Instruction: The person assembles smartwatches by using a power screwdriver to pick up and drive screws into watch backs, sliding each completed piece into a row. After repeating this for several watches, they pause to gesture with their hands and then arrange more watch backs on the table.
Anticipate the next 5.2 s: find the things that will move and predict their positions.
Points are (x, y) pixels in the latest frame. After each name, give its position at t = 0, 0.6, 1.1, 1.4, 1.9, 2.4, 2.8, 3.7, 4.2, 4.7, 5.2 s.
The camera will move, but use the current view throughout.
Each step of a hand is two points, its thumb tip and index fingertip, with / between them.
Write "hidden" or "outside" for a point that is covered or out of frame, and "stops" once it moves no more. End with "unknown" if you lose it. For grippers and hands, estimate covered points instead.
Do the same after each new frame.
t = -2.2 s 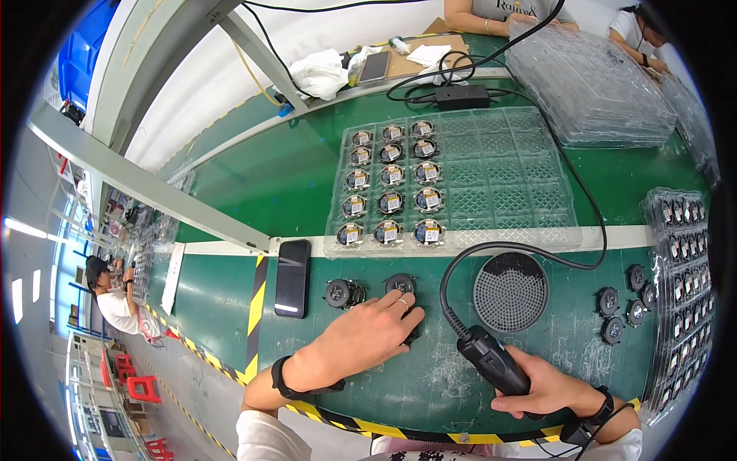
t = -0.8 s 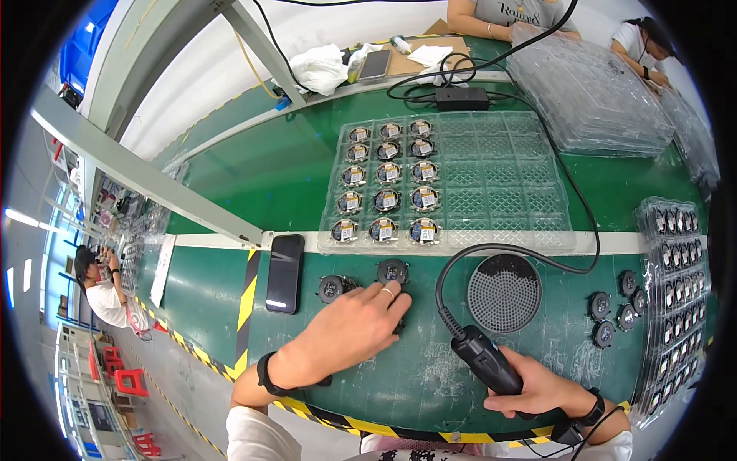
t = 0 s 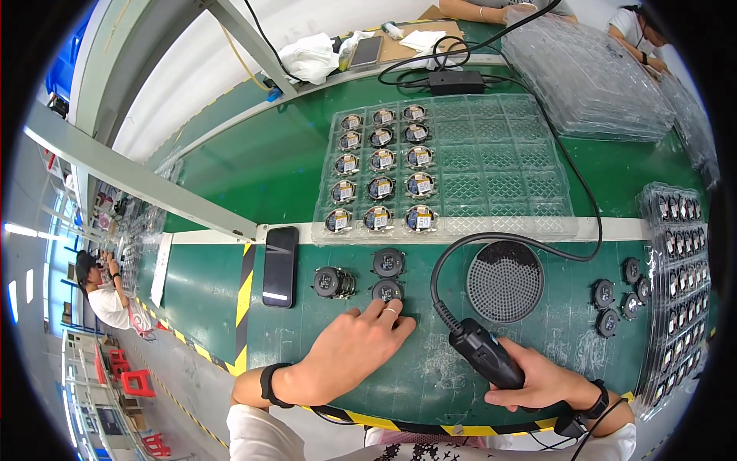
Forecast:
black electric screwdriver: (488, 356) (489, 357) (489, 358) (487, 361) (487, 360) (487, 362) (496, 356) (621, 279) (587, 278) (580, 280) (561, 346)
round black smartwatch body: hidden hidden hidden hidden hidden (357, 371) (400, 372) (499, 365) (499, 347) stops
left hand: (377, 338)/(391, 322) (380, 368)/(389, 358) (377, 369)/(384, 358) (381, 359)/(386, 348) (375, 395)/(376, 384) (367, 379)/(368, 370) (378, 346)/(379, 333) (477, 404)/(499, 390) (476, 389)/(497, 366) (475, 389)/(499, 362) (479, 392)/(496, 363)
right hand: (485, 403)/(480, 359) (485, 402)/(479, 355) (486, 404)/(480, 355) (486, 403)/(482, 359) (487, 402)/(482, 359) (484, 406)/(482, 354) (492, 402)/(484, 360) (601, 266)/(636, 193) (560, 265)/(594, 203) (563, 269)/(586, 209) (551, 345)/(604, 294)

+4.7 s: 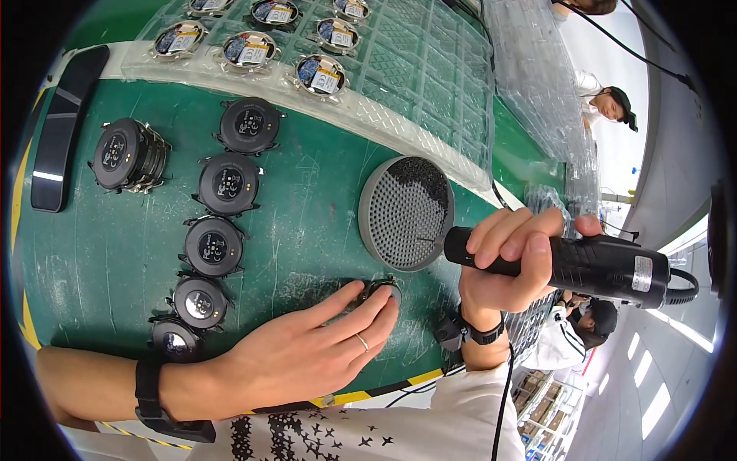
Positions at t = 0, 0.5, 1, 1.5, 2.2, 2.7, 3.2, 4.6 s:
black electric screwdriver: (562, 263) (546, 336) (524, 327) (522, 323) (551, 353) (493, 329) (476, 321) (437, 332)
round black smartwatch body: (381, 295) (382, 297) (381, 298) (384, 298) (367, 299) hidden hidden hidden
left hand: (346, 350)/(378, 316) (354, 355)/(373, 317) (348, 360)/(366, 320) (348, 360)/(366, 323) (340, 344)/(366, 319) (337, 341)/(371, 309) (328, 340)/(378, 295) (330, 346)/(359, 315)
right hand: (544, 241)/(594, 199) (548, 336)/(609, 295) (524, 340)/(587, 283) (521, 331)/(597, 280) (455, 376)/(547, 323) (412, 353)/(481, 294) (393, 359)/(448, 303) (357, 369)/(407, 291)

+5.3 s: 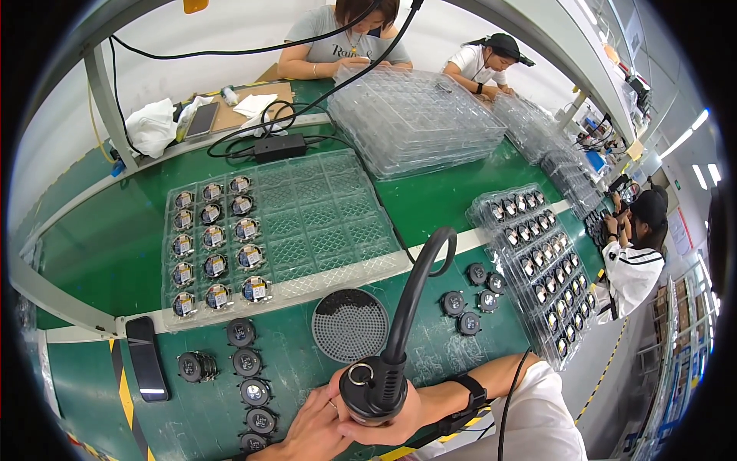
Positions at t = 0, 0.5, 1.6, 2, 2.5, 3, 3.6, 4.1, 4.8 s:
black electric screwdriver: (372, 392) (466, 369) (404, 376) (397, 377) (377, 383) (380, 380) (421, 368) (424, 371) (438, 354)
left hand: (359, 427)/(366, 404) (370, 413)/(370, 392) (385, 431)/(386, 407) (384, 434)/(384, 410) (381, 435)/(378, 414) (380, 438)/(380, 410) (371, 429)/(382, 403) (373, 426)/(390, 402) unknown
right hand: (338, 430)/(326, 378) (421, 395)/(444, 329) (394, 384)/(418, 324) (388, 386)/(409, 325) (379, 384)/(372, 344) (383, 387)/(373, 347) (373, 383)/(393, 343) (357, 382)/(360, 337) (365, 380)/(371, 333)

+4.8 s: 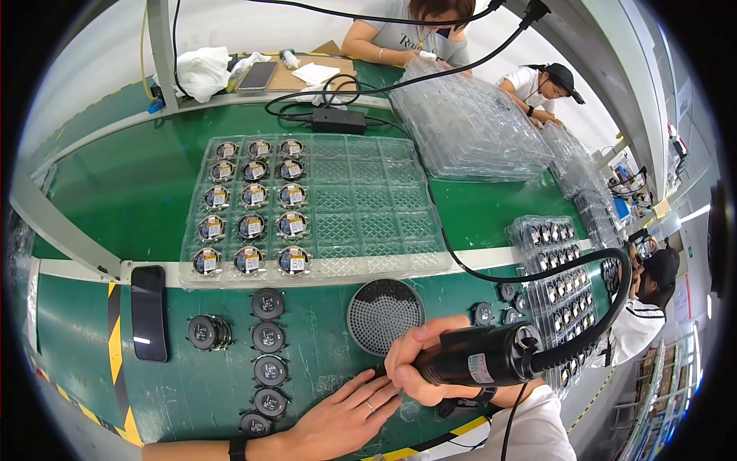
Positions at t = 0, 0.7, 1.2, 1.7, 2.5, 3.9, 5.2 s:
black electric screwdriver: (474, 357) (501, 341) (485, 323) (476, 315) (480, 318) (451, 371) (422, 370)
right hand: (392, 373)/(416, 326) (443, 351)/(490, 291) (445, 316)/(478, 265) (440, 312)/(470, 256) (443, 315)/(477, 271) (433, 371)/(472, 323) (425, 377)/(433, 328)

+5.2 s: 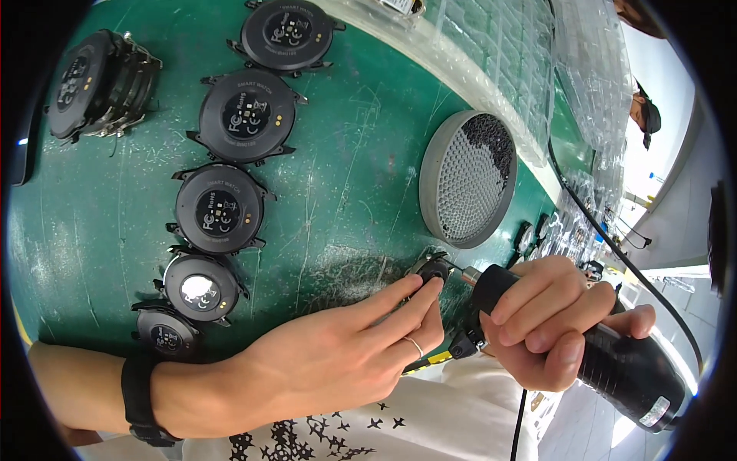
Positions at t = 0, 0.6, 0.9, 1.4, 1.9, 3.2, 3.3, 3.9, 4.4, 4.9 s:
black electric screwdriver: (582, 343) (576, 331) (580, 345) (622, 308) (615, 294) (584, 358) (586, 354) (581, 352) (563, 353) (564, 353)
round black smartwatch body: (432, 271) (430, 274) (432, 272) (415, 285) (418, 273) (427, 279) stops
left hand: (373, 353)/(387, 313) (378, 350)/(381, 315) (376, 345)/(387, 310) (380, 342)/(399, 321) (388, 325)/(408, 296) (362, 335)/(384, 300) (362, 332)/(399, 296) (366, 333)/(355, 320) (363, 336)/(401, 300) (360, 333)/(400, 298)
right hand: (571, 351)/(655, 308) (574, 336)/(645, 301) (563, 341)/(640, 317) (624, 289)/(684, 259) (609, 271)/(681, 238) (572, 359)/(671, 319) (574, 359)/(672, 316) (576, 356)/(671, 310) (561, 364)/(654, 333) (555, 352)/(640, 340)

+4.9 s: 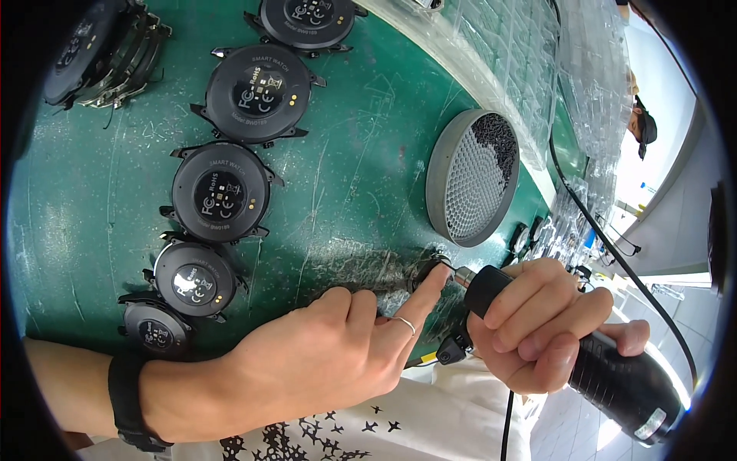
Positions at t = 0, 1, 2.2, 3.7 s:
black electric screwdriver: (573, 352) (619, 295) (584, 366) (617, 339)
left hand: (360, 330)/(402, 295) (368, 327)/(382, 306) (371, 331)/(386, 303) (359, 330)/(395, 307)
right hand: (565, 351)/(645, 339) (609, 259)/(662, 240) (566, 377)/(665, 338) (579, 317)/(633, 253)

